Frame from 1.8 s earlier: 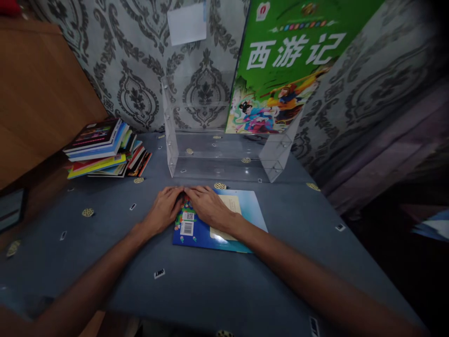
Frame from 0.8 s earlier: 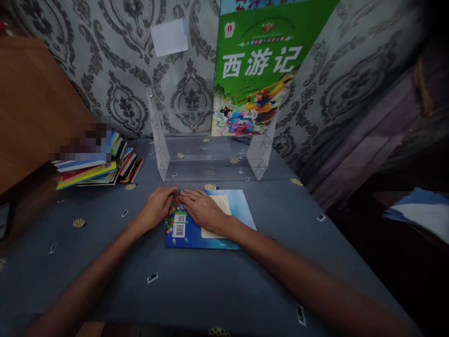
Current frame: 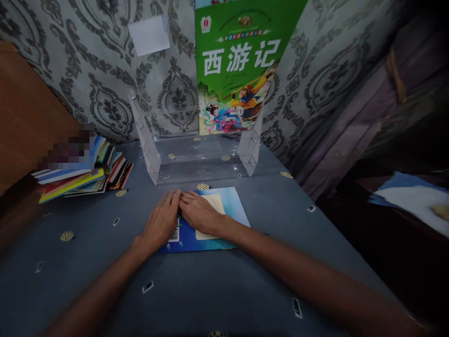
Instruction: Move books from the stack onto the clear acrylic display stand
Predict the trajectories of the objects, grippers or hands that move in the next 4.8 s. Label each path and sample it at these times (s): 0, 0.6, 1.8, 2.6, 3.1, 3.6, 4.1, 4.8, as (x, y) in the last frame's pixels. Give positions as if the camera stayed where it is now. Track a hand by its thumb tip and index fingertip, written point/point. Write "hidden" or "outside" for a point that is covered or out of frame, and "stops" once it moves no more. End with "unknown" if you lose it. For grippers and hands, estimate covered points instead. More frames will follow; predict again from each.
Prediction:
left hand: (170, 208)/(181, 192) (182, 207)/(182, 196) (190, 203)/(196, 191) (193, 203)/(195, 190) (193, 203)/(195, 190) (193, 203)/(194, 191) (193, 203)/(194, 190) (188, 200)/(186, 195)
right hand: (177, 210)/(169, 203) (188, 211)/(183, 200) (195, 214)/(194, 197) (213, 213)/(216, 193) (224, 209)/(220, 193) (229, 218)/(224, 198) (243, 255)/(234, 219) (246, 249)/(234, 225)

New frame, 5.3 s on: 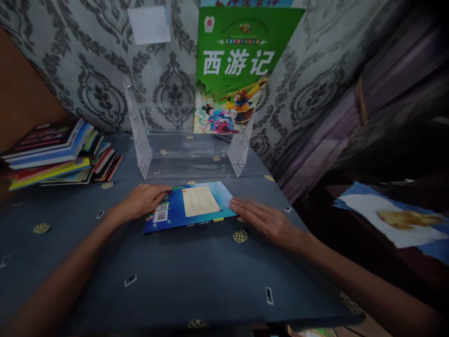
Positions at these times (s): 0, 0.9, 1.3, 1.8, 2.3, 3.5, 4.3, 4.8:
blue picture book with carp cover: (192, 204) (196, 177) (196, 202) (195, 210) (193, 209) (194, 211) (198, 206) (198, 206)
left hand: (164, 193)/(172, 189) (163, 188)/(166, 189) (166, 210)/(161, 210) (162, 215)/(159, 210) (153, 188)/(165, 183) (154, 190)/(165, 184) (163, 192)/(172, 194) (180, 215)/(182, 196)
right hand: (241, 217)/(226, 207) (230, 186)/(230, 189) (226, 202)/(229, 208) (223, 204)/(223, 202) (168, 192)/(163, 189) (158, 237)/(148, 229) (156, 241)/(154, 229) (178, 264)/(176, 229)

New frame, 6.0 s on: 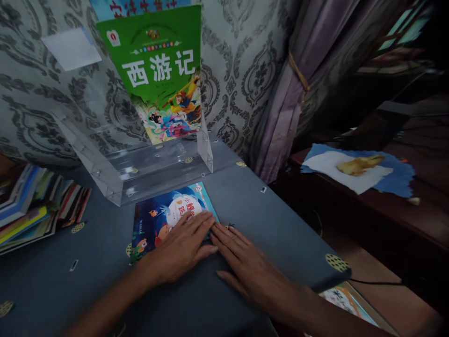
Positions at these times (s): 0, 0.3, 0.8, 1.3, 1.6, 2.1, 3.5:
blue picture book with carp cover: (173, 223) (173, 219) (174, 218) (173, 221) (182, 248) (198, 249) (198, 248)
left hand: (217, 250)/(222, 219) (213, 219)/(211, 196) (207, 208)/(208, 190) (166, 206)/(171, 195) (161, 235)/(160, 230) (167, 236)/(167, 224) (165, 238)/(166, 224)
right hand: (218, 269)/(205, 236) (219, 269)/(206, 238) (221, 265)/(206, 236) (218, 261)/(205, 235) (214, 232)/(210, 213) (183, 221)/(179, 205) (218, 254)/(208, 224)

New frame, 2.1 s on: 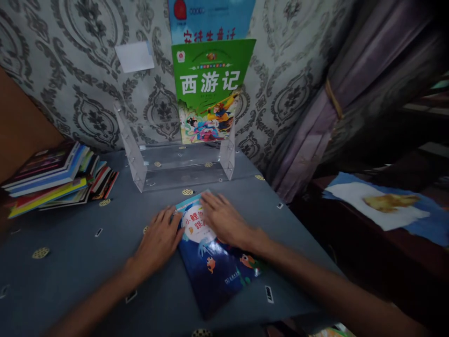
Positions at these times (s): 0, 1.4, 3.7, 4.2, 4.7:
blue picture book with carp cover: (209, 245) (209, 244) (198, 85) (194, 71) (194, 80)
left hand: (183, 226)/(183, 216) (180, 228)/(183, 216) (185, 99)/(180, 102) (179, 84)/(174, 81) (181, 88)/(175, 83)
right hand: (199, 216)/(196, 202) (228, 254)/(222, 224) (237, 121)/(229, 107) unknown

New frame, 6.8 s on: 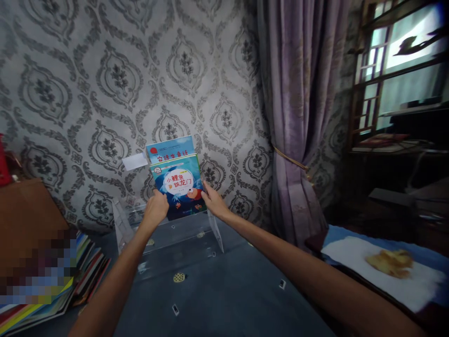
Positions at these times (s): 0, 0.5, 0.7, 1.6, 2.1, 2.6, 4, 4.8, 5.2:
black and magenta book: (41, 261) (41, 261) (41, 261) (41, 261) (41, 261) (41, 261) (41, 261) (36, 275) (33, 278)
left hand: (163, 195)/(160, 195) (164, 195)/(159, 196) (164, 196)/(159, 197) (163, 197)/(160, 196) (161, 197)/(160, 197) (160, 204)/(161, 198) (123, 310)/(140, 279) (21, 308)/(44, 277) (29, 301)/(46, 278)
right hand: (201, 192)/(199, 179) (202, 194)/(199, 181) (201, 192)/(199, 180) (204, 194)/(197, 180) (209, 196)/(200, 184) (208, 201)/(199, 186) (160, 303)/(160, 301) (159, 308)/(156, 316) (159, 309)/(156, 318)

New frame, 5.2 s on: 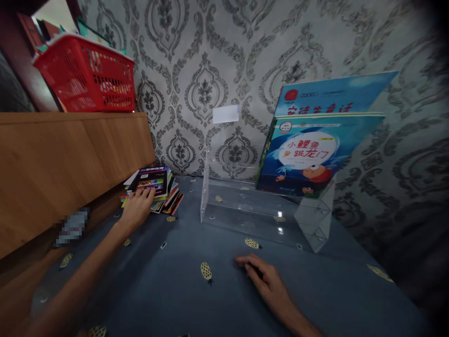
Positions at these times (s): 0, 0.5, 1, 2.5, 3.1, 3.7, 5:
black and magenta book: (149, 184) (152, 187) (152, 187) (150, 201) (158, 227) (190, 253) (218, 270)
left hand: (149, 198)/(155, 189) (160, 178)/(156, 172) (162, 184)/(159, 179) (148, 231)/(144, 205) (148, 257)/(151, 231) (191, 279)/(188, 257) (197, 245)/(194, 242)
right hand: (244, 262)/(234, 264) (243, 262)/(235, 265) (244, 264)/(235, 266) (245, 268)/(234, 268) (244, 269)/(234, 271) (245, 269)/(234, 270) (321, 279)/(305, 271)

